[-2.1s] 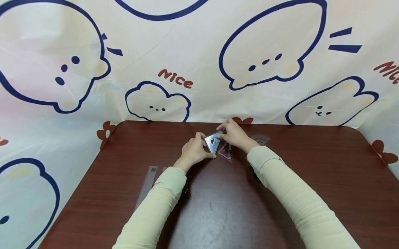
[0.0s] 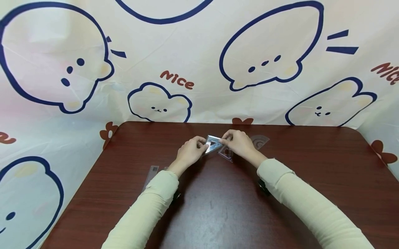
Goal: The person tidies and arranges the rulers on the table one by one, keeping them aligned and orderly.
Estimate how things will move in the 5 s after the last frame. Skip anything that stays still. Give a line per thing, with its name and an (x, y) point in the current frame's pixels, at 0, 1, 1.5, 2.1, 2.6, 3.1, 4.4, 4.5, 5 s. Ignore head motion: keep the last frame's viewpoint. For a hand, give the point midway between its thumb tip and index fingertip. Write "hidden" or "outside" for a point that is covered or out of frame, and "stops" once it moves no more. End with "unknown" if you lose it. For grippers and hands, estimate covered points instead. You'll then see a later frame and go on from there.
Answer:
blue triangle set square: (213, 144) (210, 151) (209, 157) (209, 164) (207, 173) (204, 180) (197, 200) (197, 201) (192, 205)
left hand: (203, 143) (201, 150) (201, 157) (199, 164) (197, 172) (194, 178) (188, 198) (187, 199) (182, 203)
right hand: (217, 140) (215, 151) (214, 157) (214, 166) (212, 175) (209, 181) (202, 201) (201, 203) (196, 207)

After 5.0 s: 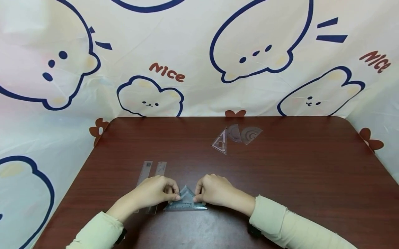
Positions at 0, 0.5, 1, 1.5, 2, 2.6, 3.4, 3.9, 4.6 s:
blue triangle set square: (186, 199) (184, 201) (182, 203) (182, 202) (183, 203) (183, 204) (188, 209) stops
left hand: (176, 198) (173, 201) (173, 203) (172, 202) (172, 203) (172, 201) (181, 190) (184, 184) (194, 177)
right hand: (190, 200) (188, 204) (187, 206) (187, 207) (188, 207) (188, 206) (192, 193) (203, 181) (213, 167)

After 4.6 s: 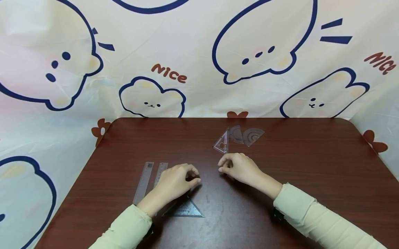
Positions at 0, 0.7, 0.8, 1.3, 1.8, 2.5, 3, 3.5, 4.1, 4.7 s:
left hand: (195, 178) (200, 169) (201, 167) (210, 159) (212, 153) (212, 148) (215, 150) (216, 149) (212, 149) (212, 150)
right hand: (215, 169) (224, 156) (225, 154) (229, 145) (229, 138) (224, 132) (226, 130) (223, 128) stops

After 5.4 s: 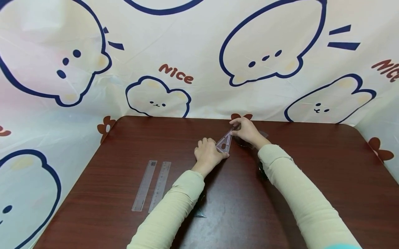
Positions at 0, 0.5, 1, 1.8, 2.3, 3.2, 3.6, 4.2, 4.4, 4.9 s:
clear purple triangle set square: (224, 144) (225, 143) (226, 142) (228, 143) (229, 147) (231, 157) (233, 162) (232, 170) (231, 175) (232, 183)
left hand: (218, 151) (218, 149) (217, 145) (216, 139) (218, 143) (219, 151) (221, 157) (220, 165) (220, 169) (220, 177)
right hand: (226, 128) (228, 124) (231, 126) (237, 135) (240, 142) (243, 157) (245, 162) (245, 173) (245, 178) (246, 188)

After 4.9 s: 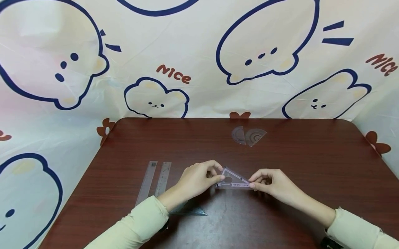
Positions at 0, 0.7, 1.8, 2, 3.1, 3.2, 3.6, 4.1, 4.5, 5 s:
clear purple triangle set square: (231, 181) (229, 193) (226, 205) stops
left hand: (220, 175) (219, 190) (216, 201) (215, 201) (216, 198) (216, 196) (219, 185) (222, 176) (221, 166) (223, 154)
right hand: (245, 186) (244, 198) (241, 209) (240, 209) (241, 204) (242, 203) (244, 193) (246, 177) (245, 165) (244, 154)

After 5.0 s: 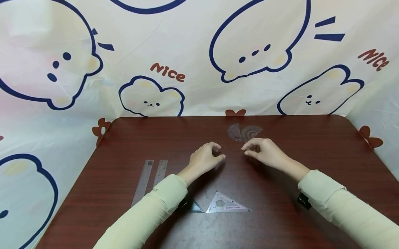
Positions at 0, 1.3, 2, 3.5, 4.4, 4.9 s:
left hand: (219, 152) (225, 141) (228, 139) stops
right hand: (240, 151) (236, 133) (236, 128) (233, 127) (230, 127) (229, 123)

